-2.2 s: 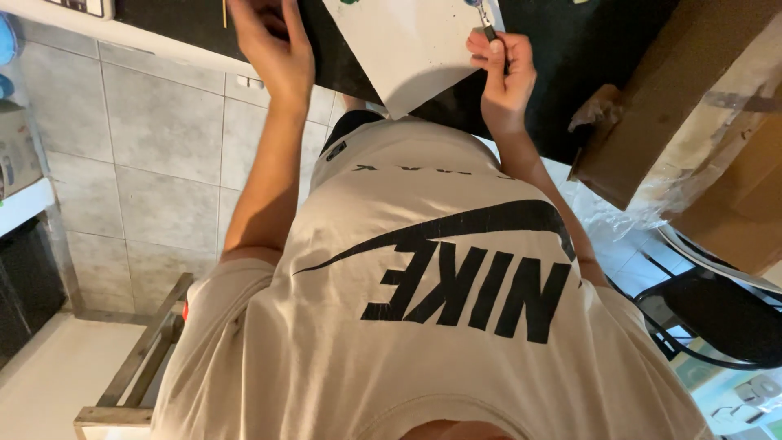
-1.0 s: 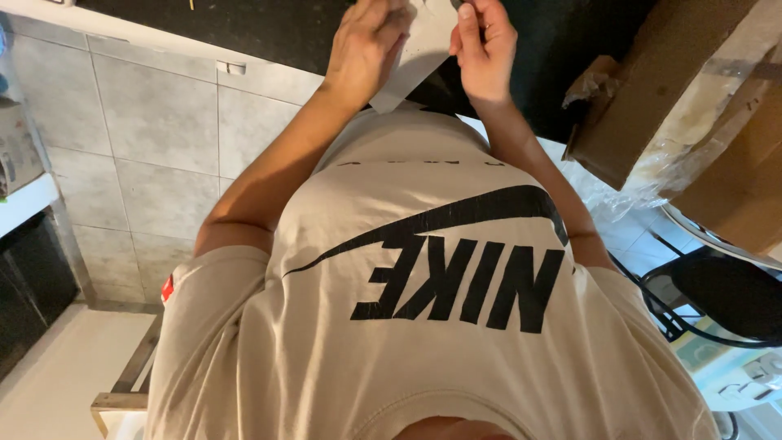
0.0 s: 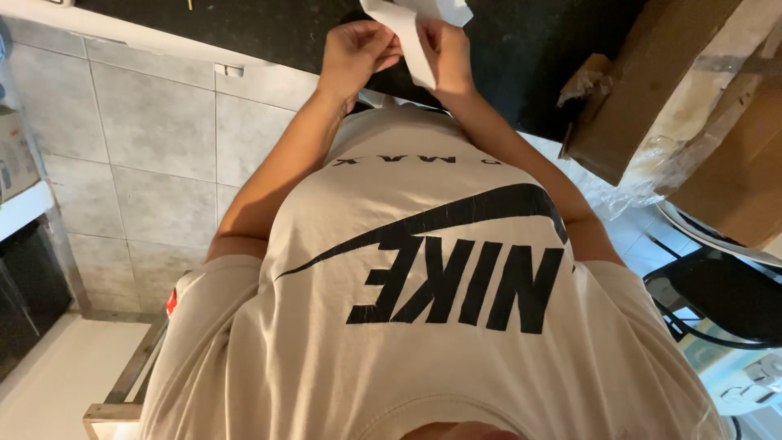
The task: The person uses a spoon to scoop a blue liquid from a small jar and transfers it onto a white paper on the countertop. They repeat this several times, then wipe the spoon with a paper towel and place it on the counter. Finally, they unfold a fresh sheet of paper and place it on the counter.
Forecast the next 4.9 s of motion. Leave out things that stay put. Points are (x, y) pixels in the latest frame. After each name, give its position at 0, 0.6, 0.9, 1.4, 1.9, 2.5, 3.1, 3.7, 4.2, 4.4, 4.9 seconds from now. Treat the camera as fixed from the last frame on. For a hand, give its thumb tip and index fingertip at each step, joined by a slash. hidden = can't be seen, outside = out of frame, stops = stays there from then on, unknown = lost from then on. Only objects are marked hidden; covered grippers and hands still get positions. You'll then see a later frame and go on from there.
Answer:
black-handled metal spoon: hidden hidden hidden hidden hidden hidden hidden hidden outside outside (594, 74)
stained white paper towel: (413, 24) (413, 32) (414, 30) (407, 26) (408, 23) (401, 3) outside outside outside outside (502, 20)
left hand: (391, 28)/(397, 30) (392, 11)/(396, 28) (387, 3)/(381, 11) (397, 4)/(388, 11) outside/(374, 10) unknown
right hand: (410, 29)/(415, 47) (414, 68)/(408, 77) (416, 61)/(412, 73) (417, 52)/(414, 65) (418, 43)/(416, 58) (451, 15)/(435, 31) outside/(396, 1) outside (443, 17)/(451, 17) (489, 23)/(496, 31) (604, 85)/(604, 64)

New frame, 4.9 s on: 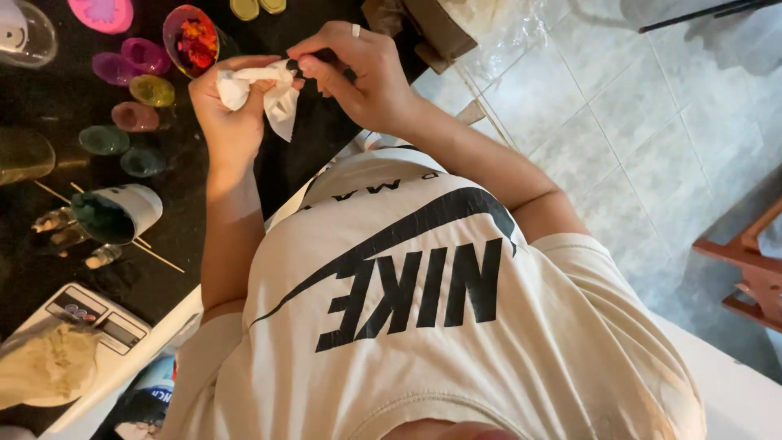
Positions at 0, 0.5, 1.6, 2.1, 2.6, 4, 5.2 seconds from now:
black-handled metal spoon: (293, 65) (250, 69) (148, 76) (177, 126) (170, 125) (204, 156) (181, 181)
stained white paper towel: (266, 90) (225, 102) (127, 139) (155, 160) (149, 167) (172, 169) (137, 190)
left hand: (268, 77)/(268, 65) (227, 86)/(219, 75) (165, 109)/(128, 123) (175, 141)/(165, 162) (156, 146)/(146, 143) (195, 157)/(184, 141) (148, 187)/(145, 173)
right hand: (304, 61)/(292, 52) (254, 63)/(245, 53) (162, 66)/(154, 60) (198, 119)/(188, 109) (194, 108)/(188, 98) (188, 146)/(201, 138) (265, 212)/(160, 151)

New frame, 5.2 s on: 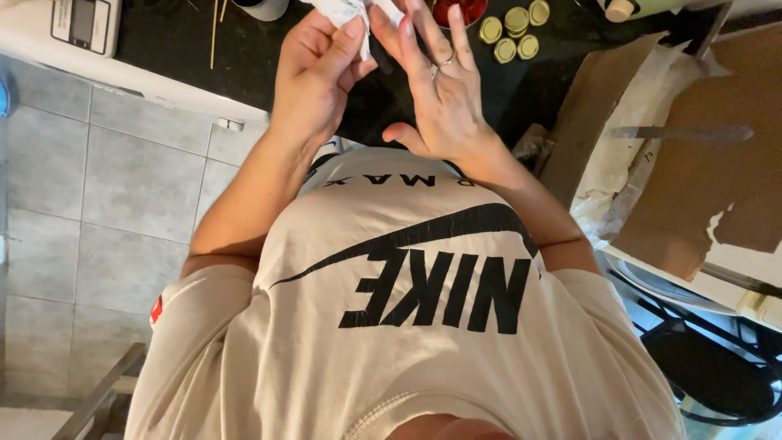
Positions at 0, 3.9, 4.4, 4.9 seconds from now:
black-handled metal spoon: (376, 51) (310, 45) (369, 31) (373, 48)
stained white paper towel: (349, 12) (310, 46) outside (311, 10)
left hand: (360, 23)/(368, 14) (320, 57)/(329, 44) (349, 13)/outside (321, 37)/outside
right hand: (386, 142)/(407, 26) outside (372, 56)/(383, 63) (392, 79)/(409, 112)

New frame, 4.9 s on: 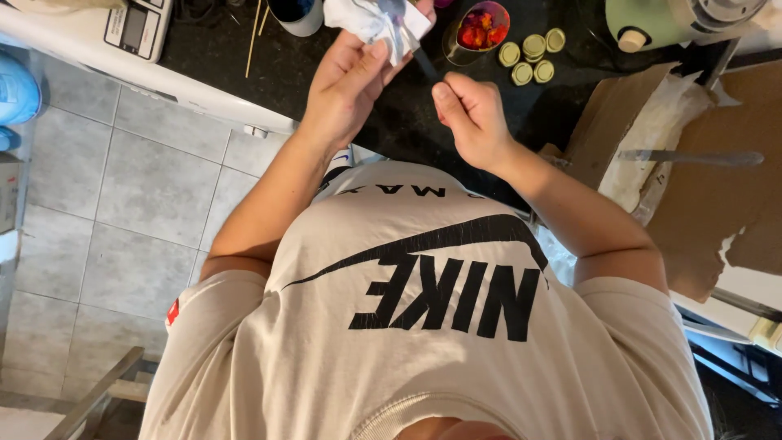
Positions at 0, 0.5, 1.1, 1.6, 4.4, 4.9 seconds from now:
black-handled metal spoon: (422, 59) (419, 76) (508, 95) (381, 87) (448, 156) (500, 79)
stained white paper towel: (376, 21) (369, 39) (394, 69) (274, 162) hidden hidden
left hand: (383, 45)/(401, 10) (392, 45)/(409, 29) (389, 65)/(407, 90) (280, 175)/(289, 168) unknown
right hand: (438, 88)/(448, 120) (439, 108)/(464, 135) (521, 124)/(520, 155) (387, 130)/(397, 158) (423, 178)/(404, 189) (494, 91)/(477, 108)

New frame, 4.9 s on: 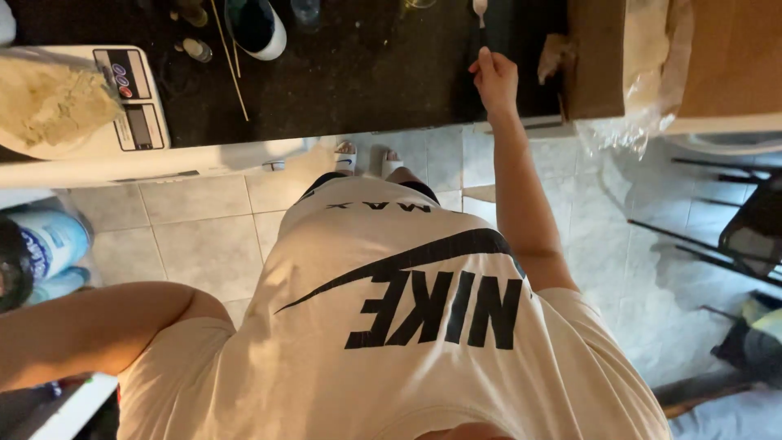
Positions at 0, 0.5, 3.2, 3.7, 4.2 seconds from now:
clean white paper sheet: hidden hidden (455, 107) (405, 76) (378, 55)
right hand: (484, 45)/(473, 70) (453, 77)/(465, 82) (526, 75)/(537, 117) (461, 63)/(461, 89) (433, 51)/(446, 63)

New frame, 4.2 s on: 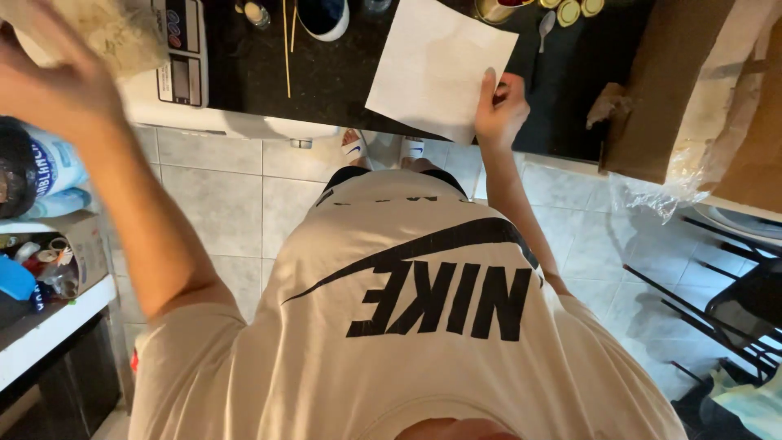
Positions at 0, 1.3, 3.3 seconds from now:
clean white paper sheet: (440, 67) (456, 58) (456, 58)
cup with red-orange pieces: (499, 7) outside outside
right hand: (491, 73)/(500, 87) outside unknown

